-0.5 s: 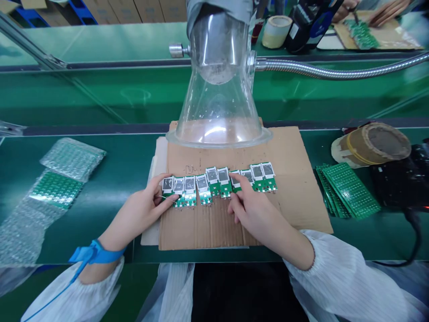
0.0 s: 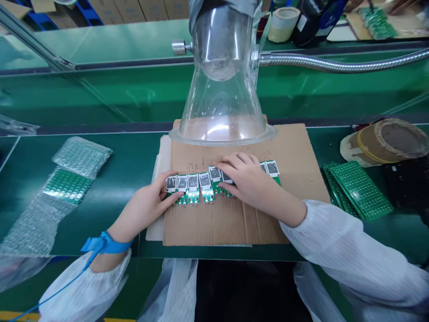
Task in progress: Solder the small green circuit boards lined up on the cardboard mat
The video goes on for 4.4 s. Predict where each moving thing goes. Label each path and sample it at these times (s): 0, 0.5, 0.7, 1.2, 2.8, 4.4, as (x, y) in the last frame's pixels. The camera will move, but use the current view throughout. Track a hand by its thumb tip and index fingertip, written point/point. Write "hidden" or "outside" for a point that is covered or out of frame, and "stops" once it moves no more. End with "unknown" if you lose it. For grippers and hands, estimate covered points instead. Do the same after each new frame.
small green circuit board: (172, 187) (170, 187) (172, 186) (175, 184) hidden (193, 172)
small green circuit board: (182, 189) (181, 189) (182, 188) (184, 185) (184, 179) (184, 179)
small green circuit board: (239, 182) (239, 182) (239, 183) (241, 183) (244, 172) (244, 172)
small green circuit board: hidden hidden hidden (253, 182) (257, 171) (257, 171)
small green circuit board: (263, 169) hidden hidden hidden (269, 182) (273, 166)
small green circuit board: (273, 172) (273, 172) (273, 172) hidden (280, 182) (285, 166)
right hand: (221, 181)/(216, 169) (222, 190)/(222, 174) (225, 189)/(226, 172) (240, 183)/(241, 170) (279, 176)/(278, 160) (389, 198)/(401, 188)

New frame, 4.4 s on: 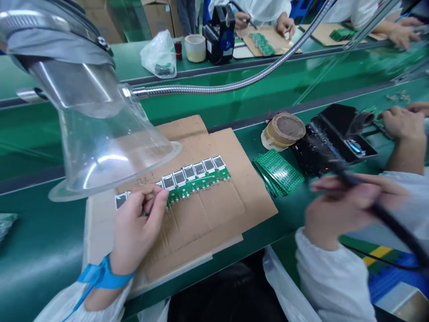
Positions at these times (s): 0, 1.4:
black soldering iron: (359, 190) (265, 193)
thin solder wire: (158, 194) (185, 187)
left hand: (164, 193)/(162, 195) (180, 191)/(179, 192)
right hand: (281, 174)/(289, 163) (254, 191)/(257, 188)

